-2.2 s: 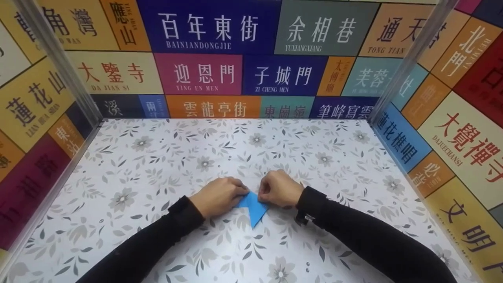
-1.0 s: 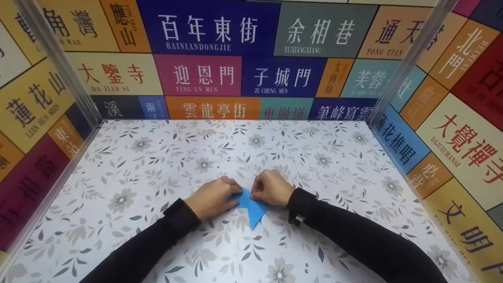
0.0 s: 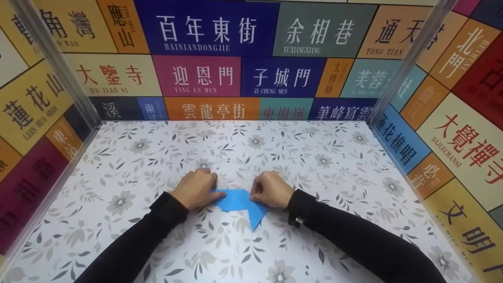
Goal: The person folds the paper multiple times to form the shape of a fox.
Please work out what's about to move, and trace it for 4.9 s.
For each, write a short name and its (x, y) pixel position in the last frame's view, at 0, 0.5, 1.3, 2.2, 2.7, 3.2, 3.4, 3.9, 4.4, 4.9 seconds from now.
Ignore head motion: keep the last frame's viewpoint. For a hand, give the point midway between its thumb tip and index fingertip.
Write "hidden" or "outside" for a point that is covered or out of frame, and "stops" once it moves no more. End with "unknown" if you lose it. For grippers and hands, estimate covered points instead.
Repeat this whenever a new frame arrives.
left hand: (224, 189) (224, 188) (228, 191) (237, 199) (240, 204) (241, 210) (241, 210) (242, 206) stops

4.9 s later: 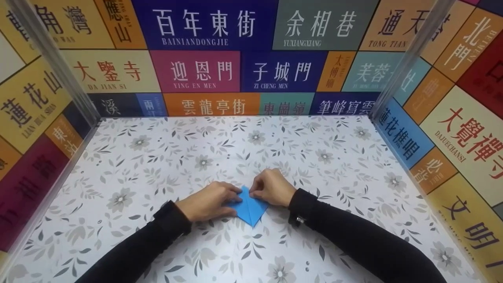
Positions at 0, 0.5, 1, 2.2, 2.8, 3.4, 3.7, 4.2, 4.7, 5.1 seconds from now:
left hand: (245, 204) (244, 203) (244, 202) (246, 202) (245, 199) (245, 182) (246, 181) (246, 182) (241, 187) (236, 194)

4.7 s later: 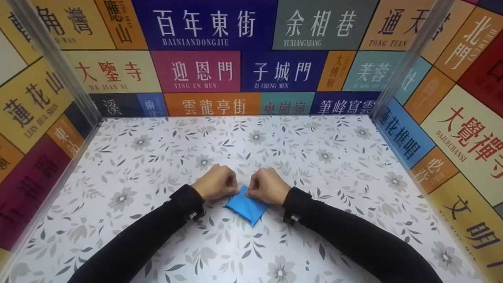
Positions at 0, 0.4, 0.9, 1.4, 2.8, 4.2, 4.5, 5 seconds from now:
left hand: (241, 187) (237, 194) (231, 199) (228, 201) (241, 195) stops

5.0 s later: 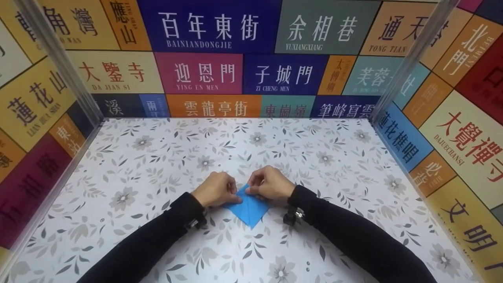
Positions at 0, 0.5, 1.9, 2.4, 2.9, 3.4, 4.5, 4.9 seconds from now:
blue origami paper: (248, 205) (248, 199) (253, 165) (254, 166) (250, 174) (249, 183) (251, 188) (251, 188)
left hand: (242, 195) (240, 190) (237, 169) (231, 170) (226, 167) (231, 173) (247, 192) (247, 193)
right hand: (253, 187) (253, 178) (263, 152) (264, 160) (264, 174) (259, 191) (259, 201) (259, 200)

